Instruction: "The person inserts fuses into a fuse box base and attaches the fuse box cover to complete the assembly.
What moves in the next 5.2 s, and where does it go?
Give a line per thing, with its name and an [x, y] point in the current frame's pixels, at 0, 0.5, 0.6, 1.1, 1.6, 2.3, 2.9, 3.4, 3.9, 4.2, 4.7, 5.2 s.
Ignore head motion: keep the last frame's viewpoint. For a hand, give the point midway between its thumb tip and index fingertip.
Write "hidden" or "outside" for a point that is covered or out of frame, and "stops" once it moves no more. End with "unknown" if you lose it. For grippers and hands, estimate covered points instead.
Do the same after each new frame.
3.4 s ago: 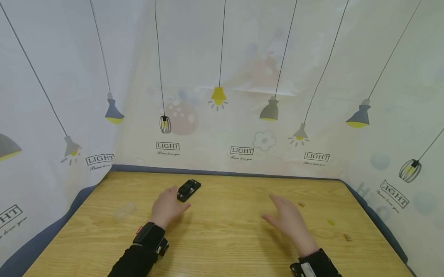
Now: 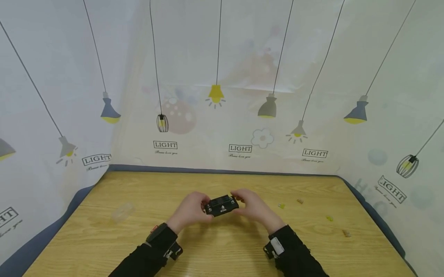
black fuse box base: [221, 205] [234, 213] [236, 213] [242, 216] stops
left hand: [213, 207] [224, 212] [227, 212] [232, 213] stops
right hand: [232, 198] [243, 210] [245, 211] [251, 215] [251, 217] [251, 214] [273, 198] [282, 199] [283, 203] [282, 203] [281, 202] [277, 202]

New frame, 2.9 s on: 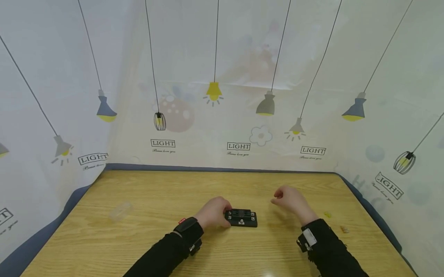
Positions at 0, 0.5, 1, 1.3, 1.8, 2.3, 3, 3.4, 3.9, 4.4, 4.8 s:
small yellow fuse: [281, 204] [281, 204] [281, 204] [279, 203] [279, 203] [276, 202] [259, 202] [252, 206] [248, 209] stops
right hand: [272, 196] [281, 196] [282, 201] [281, 201] [279, 200] [276, 199] [260, 197] [253, 200] [248, 202] [246, 204] [246, 205]

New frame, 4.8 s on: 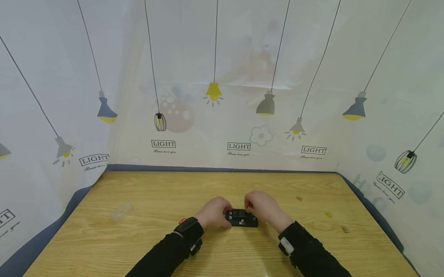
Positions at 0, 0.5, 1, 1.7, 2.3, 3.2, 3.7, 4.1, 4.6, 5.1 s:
right hand: [246, 205] [246, 206] [246, 206] [256, 201] [274, 197] [293, 192] [295, 195] stops

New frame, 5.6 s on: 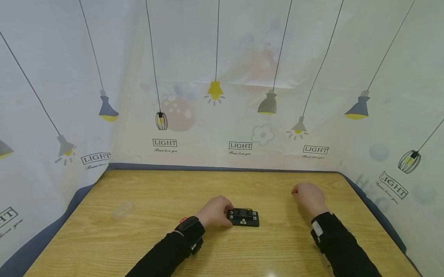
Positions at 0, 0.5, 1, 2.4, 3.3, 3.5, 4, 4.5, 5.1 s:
small brown fuse: [293, 195] [279, 196] [264, 198] [241, 205] [238, 209] [238, 209] [237, 209] hidden hidden
right hand: [290, 193] [276, 192] [262, 193] [240, 200] [238, 204] stops

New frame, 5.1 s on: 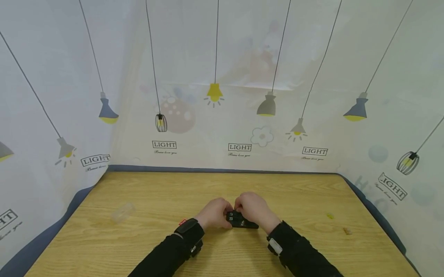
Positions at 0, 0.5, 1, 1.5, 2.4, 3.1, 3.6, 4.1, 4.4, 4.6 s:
right hand: [236, 206] [236, 206] [236, 207] [235, 206] [249, 202] [272, 204] [290, 205] [309, 206] [317, 205] [323, 207]

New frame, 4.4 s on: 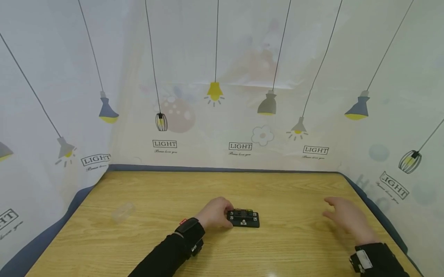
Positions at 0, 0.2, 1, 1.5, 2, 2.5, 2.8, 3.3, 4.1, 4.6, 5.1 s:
small yellow fuse: [331, 215] [331, 215] [331, 215] [330, 214] [330, 214] [330, 214] [329, 213] [329, 213] [323, 212] [313, 211] [302, 208]
right hand: [318, 204] [324, 206] [326, 211] [324, 212] [326, 212] [326, 210] [327, 209] [328, 207] [318, 207] [310, 206] [299, 205]

